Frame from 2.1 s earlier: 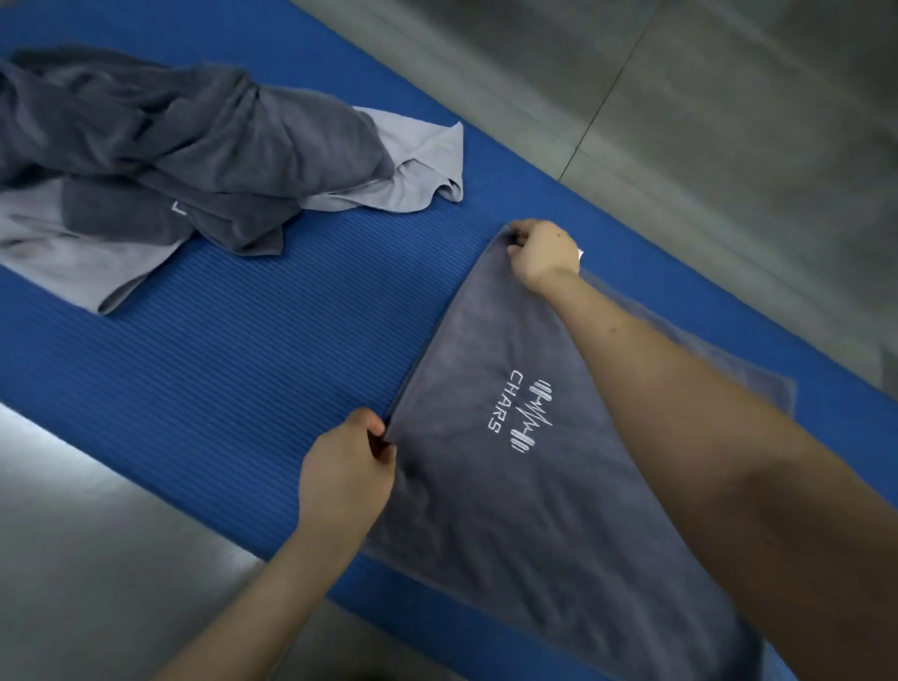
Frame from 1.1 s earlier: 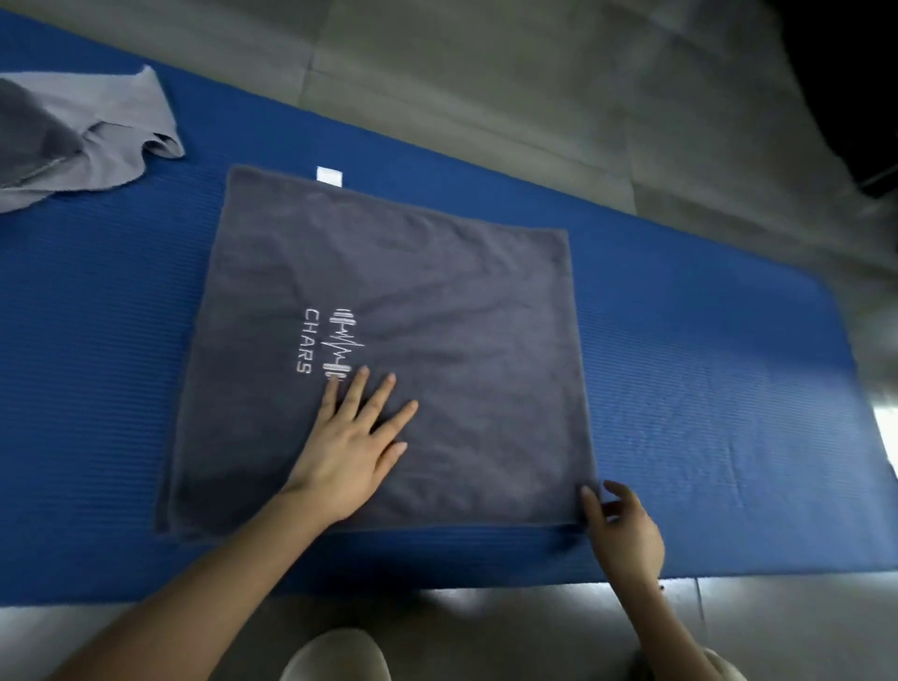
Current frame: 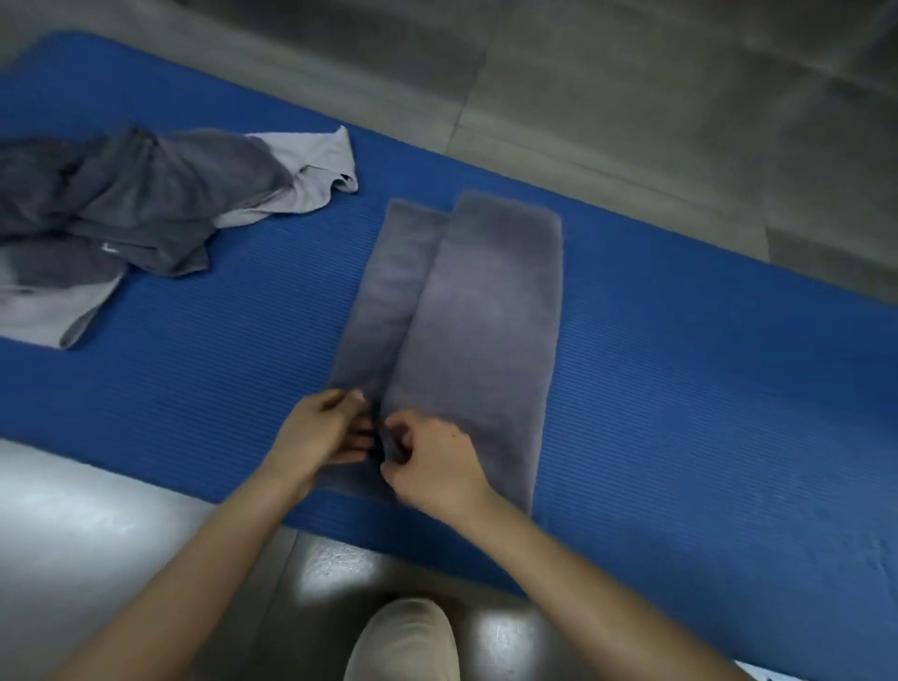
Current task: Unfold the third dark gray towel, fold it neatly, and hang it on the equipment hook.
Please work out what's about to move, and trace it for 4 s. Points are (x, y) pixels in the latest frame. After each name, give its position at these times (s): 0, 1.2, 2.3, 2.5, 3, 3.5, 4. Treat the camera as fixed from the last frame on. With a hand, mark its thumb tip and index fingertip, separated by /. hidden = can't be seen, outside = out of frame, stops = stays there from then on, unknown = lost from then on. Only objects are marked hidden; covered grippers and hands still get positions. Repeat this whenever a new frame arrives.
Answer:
dark gray towel with white logo: (456, 344) (420, 352) (540, 393) (545, 393) (539, 394) (552, 426) (545, 406)
left hand: (364, 393)/(376, 407) (314, 424)/(314, 421) (433, 305)/(456, 276) (484, 376)/(490, 354) (411, 477)/(432, 449) (425, 380)/(434, 383) (436, 315)/(432, 316)
right hand: (385, 451)/(382, 435) (388, 232)/(388, 247) (645, 460)/(660, 468) (649, 448)/(659, 440) (673, 471)/(656, 462) (709, 487)/(699, 477) (673, 399)/(676, 397)

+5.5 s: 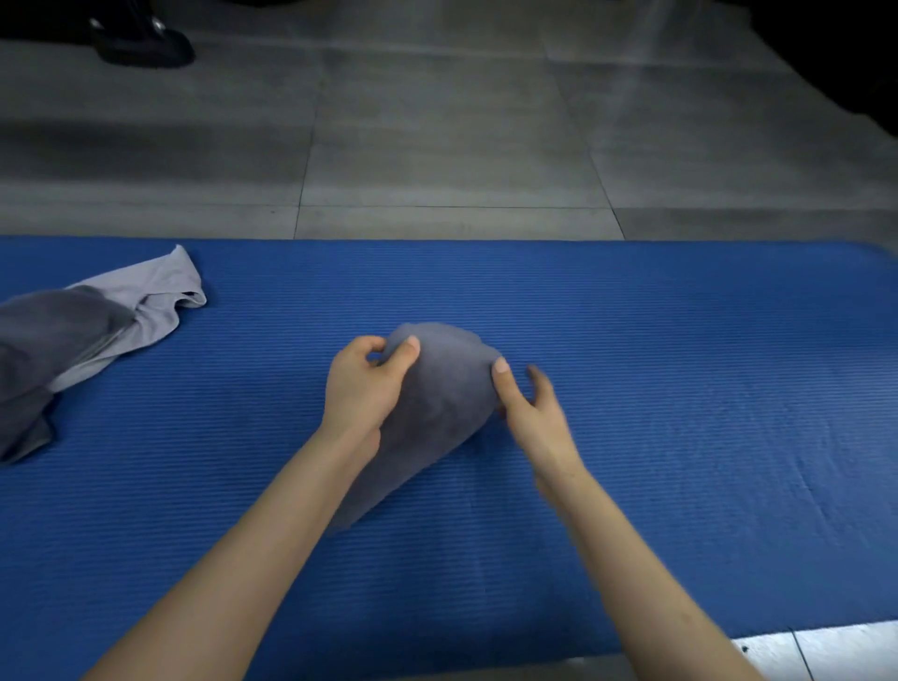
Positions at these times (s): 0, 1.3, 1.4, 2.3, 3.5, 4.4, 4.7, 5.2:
dark gray towel with white logo: (428, 407) (446, 354) (465, 354) hidden hidden outside outside outside
left hand: (413, 332)/(408, 343) (437, 358)/(417, 312) (456, 356)/(439, 312) unknown
right hand: (488, 359)/(516, 364) (469, 338)/(471, 312) (490, 339)/(491, 315) unknown

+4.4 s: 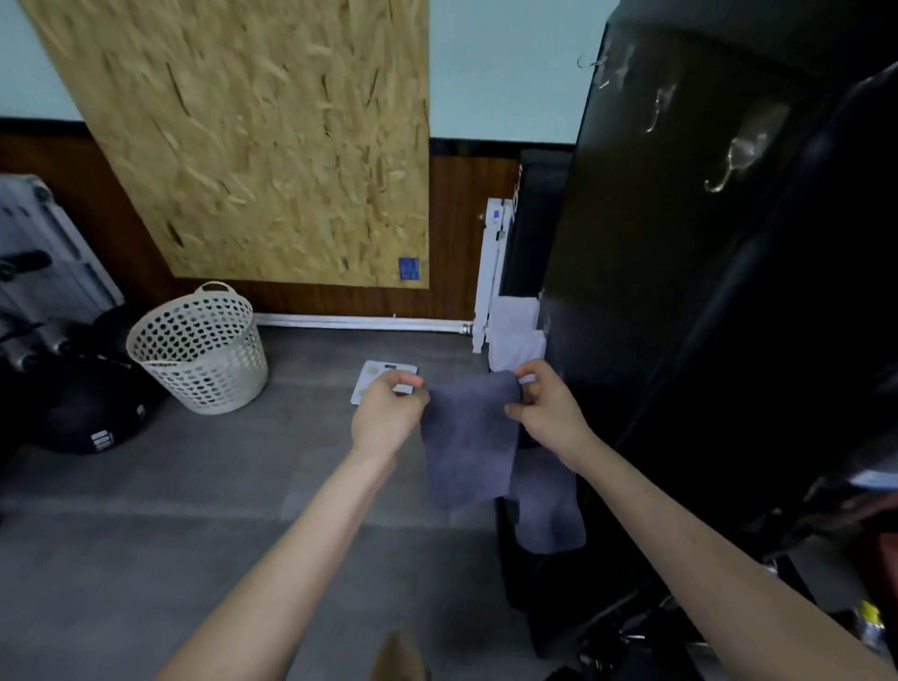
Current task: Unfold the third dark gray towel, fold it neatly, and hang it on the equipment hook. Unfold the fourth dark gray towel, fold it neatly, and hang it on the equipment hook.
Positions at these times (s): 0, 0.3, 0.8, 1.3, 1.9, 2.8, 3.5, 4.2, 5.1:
dark gray towel with white logo: (470, 435) (447, 318) (474, 188) (512, 111) (555, 117) (551, 143) (541, 144) (522, 113) hidden
left hand: (425, 393)/(426, 387) (422, 269)/(424, 261) (459, 140)/(463, 137) (528, 57)/(535, 65) (597, 42)/(595, 49) (595, 73)/(580, 76) (586, 72)/(584, 107) (529, 65)/(533, 77) (444, 416)/(462, 429)
right hand: (506, 408)/(509, 379) (476, 280)/(484, 260) (486, 149)/(486, 127) (535, 62)/(539, 41) (591, 32)/(594, 29) (584, 107)/(592, 90) (562, 87)/(592, 69) (532, 111)/(555, 102) (417, 482)/(439, 503)

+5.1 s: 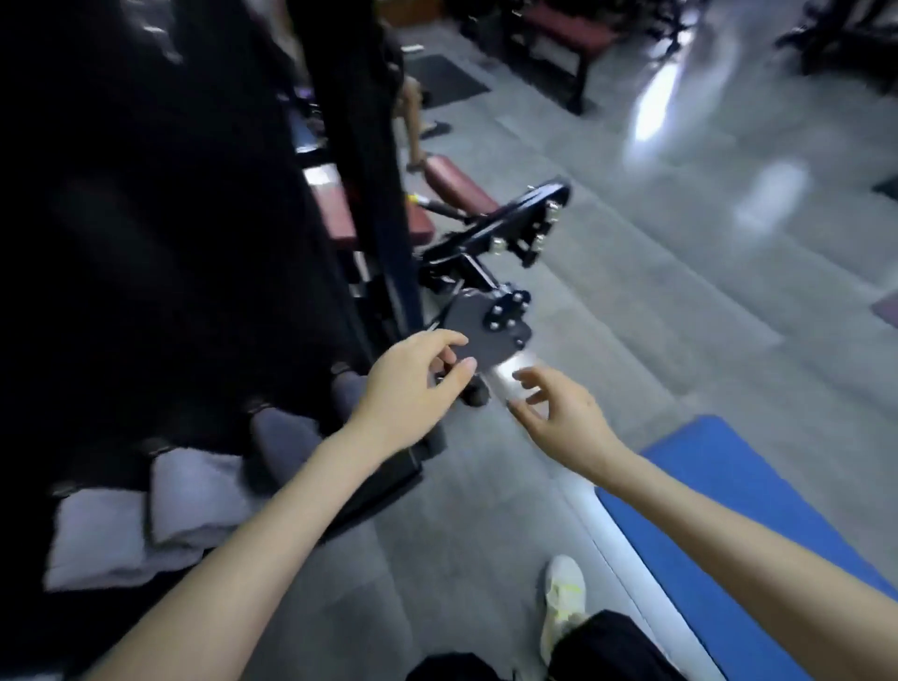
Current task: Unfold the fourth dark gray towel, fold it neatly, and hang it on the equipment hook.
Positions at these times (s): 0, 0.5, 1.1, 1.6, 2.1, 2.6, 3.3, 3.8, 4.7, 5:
left hand: (467, 360)/(467, 345) (792, 335)/(779, 334) outside outside outside outside outside outside outside outside
right hand: (509, 400)/(511, 379) (845, 446)/(847, 441) outside outside outside outside outside outside outside outside

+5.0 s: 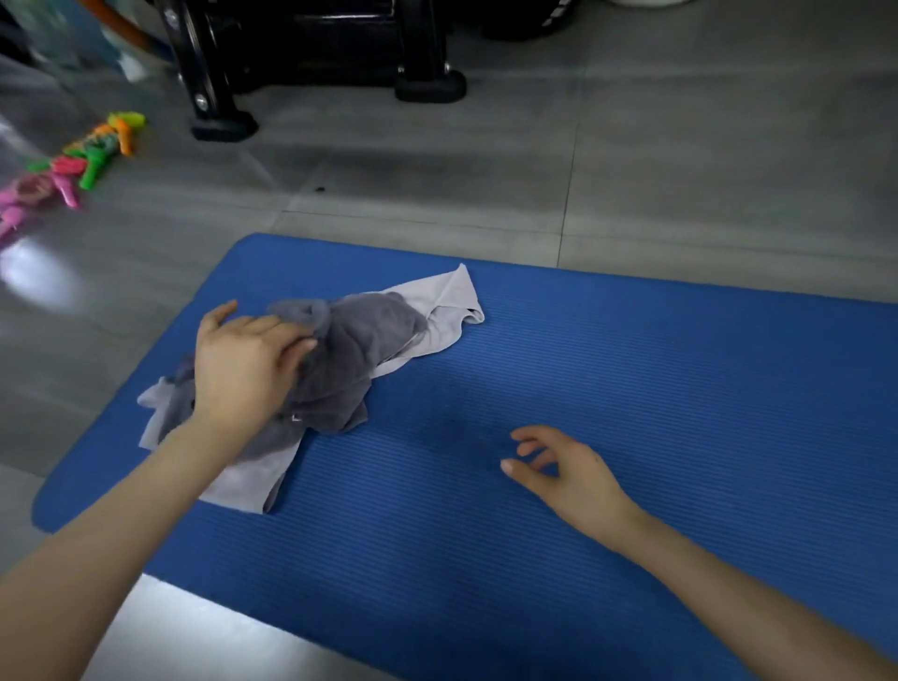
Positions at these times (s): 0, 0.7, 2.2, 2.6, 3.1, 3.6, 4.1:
dark gray towel with white logo: (326, 358) (717, 452) outside outside hidden outside outside
left hand: (305, 332)/(298, 339) outside outside unknown
right hand: (500, 460)/(504, 430) outside outside unknown

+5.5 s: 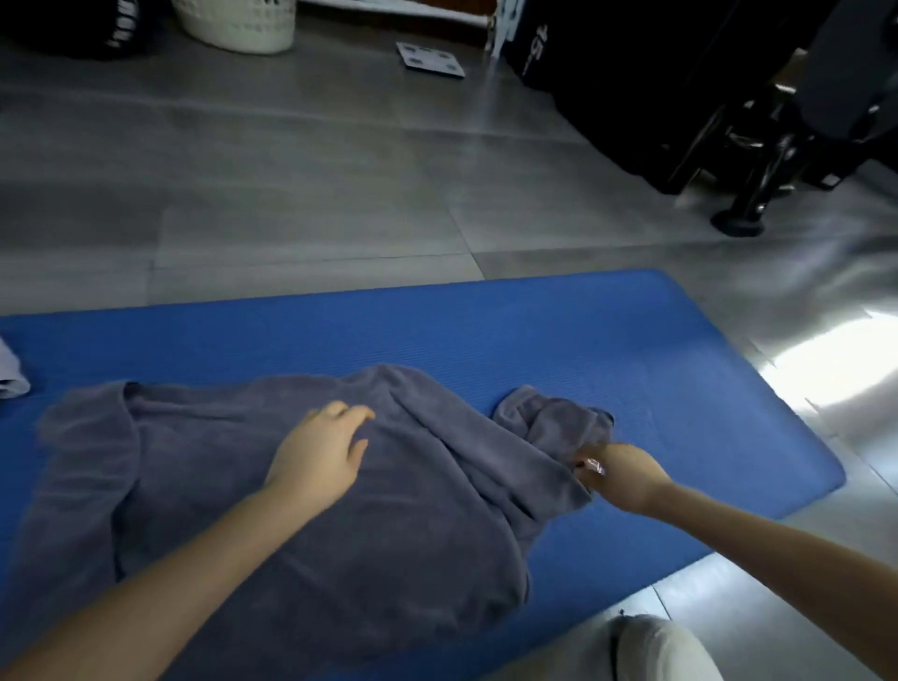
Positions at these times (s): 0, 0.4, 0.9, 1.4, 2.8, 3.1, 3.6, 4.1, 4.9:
dark gray towel with white logo: (351, 520) (435, 488) (485, 462) (536, 439) (493, 485) (499, 508) (487, 502) (486, 508) (526, 425)
left hand: (365, 432)/(373, 407) (524, 441)/(513, 442) (557, 376)/(547, 375) (575, 343)/(576, 343) (508, 403)/(506, 404) (528, 474)/(510, 483) (497, 450)/(503, 439) (472, 453)/(477, 447) (481, 311)/(480, 310)
right hand: (577, 466)/(576, 471) (592, 465)/(584, 468) (603, 426)/(598, 412) (689, 363)/(692, 357) (638, 405)/(630, 407) (695, 520)/(694, 525) (657, 454)/(656, 461) (665, 484)/(669, 492) (664, 308)/(665, 309)

